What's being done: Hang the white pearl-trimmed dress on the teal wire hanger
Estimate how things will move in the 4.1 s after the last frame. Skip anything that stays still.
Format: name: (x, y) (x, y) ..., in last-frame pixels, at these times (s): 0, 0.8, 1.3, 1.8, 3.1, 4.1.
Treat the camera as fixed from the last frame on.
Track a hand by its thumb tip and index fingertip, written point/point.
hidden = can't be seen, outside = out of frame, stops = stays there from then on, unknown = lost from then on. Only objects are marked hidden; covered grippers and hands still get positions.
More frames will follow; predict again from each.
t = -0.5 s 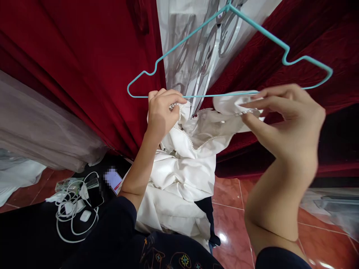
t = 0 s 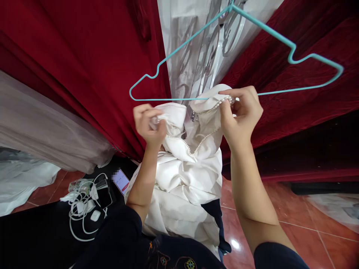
teal wire hanger: (225, 58) (221, 59) (224, 59) (220, 55) (218, 56) (218, 59)
left hand: (160, 112)/(160, 112) (115, 52)/(113, 48) (155, 43)/(170, 41) (211, 99)/(219, 98) (189, 97)/(197, 90) (148, 109)/(145, 105)
right hand: (224, 98)/(219, 98) (216, 103)/(211, 103) (219, 101)/(214, 103) (223, 108)/(216, 104) (207, 103)/(204, 100) (208, 100)/(208, 100)

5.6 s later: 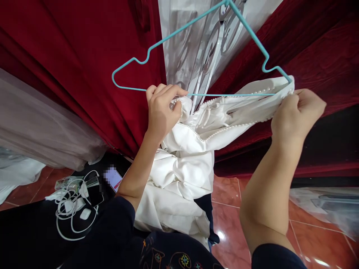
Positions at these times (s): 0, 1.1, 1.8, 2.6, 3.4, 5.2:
teal wire hanger: (212, 56) (217, 57) (222, 58) (222, 59) (223, 56) (216, 56)
left hand: (175, 103)/(186, 99) (157, 114)/(162, 113) (113, 64)/(118, 41) (137, 70)/(128, 67) (159, 53)/(140, 39) (186, 100)/(202, 102)
right hand: (289, 102)/(283, 101) (217, 105)/(208, 102) (216, 104)/(209, 101) (214, 103)/(209, 102) (212, 105)/(206, 101) (220, 92)/(222, 78)

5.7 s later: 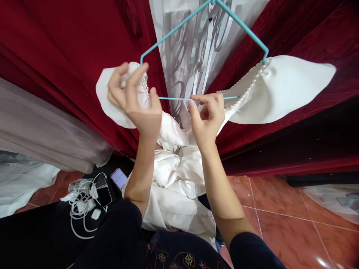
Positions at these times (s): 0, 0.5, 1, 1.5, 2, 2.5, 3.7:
teal wire hanger: (208, 55) (210, 57) (206, 52) (204, 51) (203, 54) (202, 54) (215, 52)
left hand: (154, 89)/(149, 70) (100, 84)/(101, 86) (160, 104)/(170, 95) (168, 107)/(178, 98) (164, 100)/(170, 99) (162, 96)/(169, 95) (115, 77)/(104, 62)
right hand: (194, 101)/(192, 99) (196, 98)/(196, 100) (197, 97)/(192, 94) (240, 72)/(269, 46) (248, 72)/(252, 59) (289, 84)/(284, 75) (224, 94)/(217, 98)

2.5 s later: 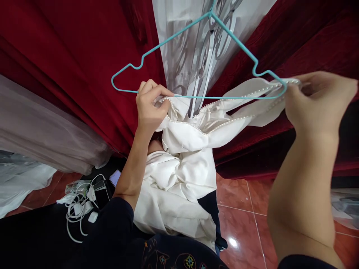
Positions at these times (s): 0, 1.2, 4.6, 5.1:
teal wire hanger: (203, 61) (216, 61) (211, 61) (213, 63)
left hand: (164, 99)/(171, 99) (118, 80)/(109, 66) (186, 104)/(202, 105) (187, 101)/(198, 95)
right hand: (283, 92)/(279, 83) (224, 99)/(217, 103) unknown

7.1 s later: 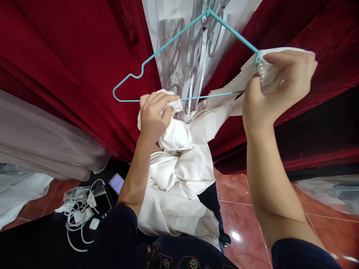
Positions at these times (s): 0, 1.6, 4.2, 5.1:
left hand: (166, 105)/(178, 101) (111, 86)/(105, 87) (181, 102)/(193, 104) (111, 66)/(114, 68)
right hand: (256, 78)/(264, 59) (223, 97)/(218, 101) (253, 65)/(257, 61) (199, 107)/(190, 96)

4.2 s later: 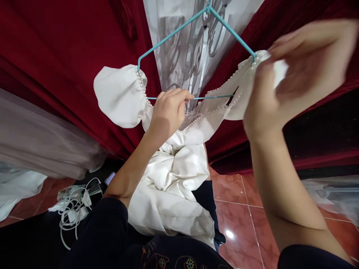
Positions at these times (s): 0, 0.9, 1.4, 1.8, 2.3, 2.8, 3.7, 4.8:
teal wire hanger: (202, 58) (201, 58) (201, 59) (200, 58) (201, 58) (203, 57) (208, 59) (210, 60)
left hand: (179, 102)/(192, 104) (108, 62)/(111, 65) unknown
right hand: (253, 65)/(257, 62) (198, 107)/(189, 96) (200, 102)/(194, 98) (200, 101)/(191, 98) (246, 88)/(259, 66) (293, 50)/(297, 45) (220, 95)/(210, 89) (221, 100)/(212, 96)

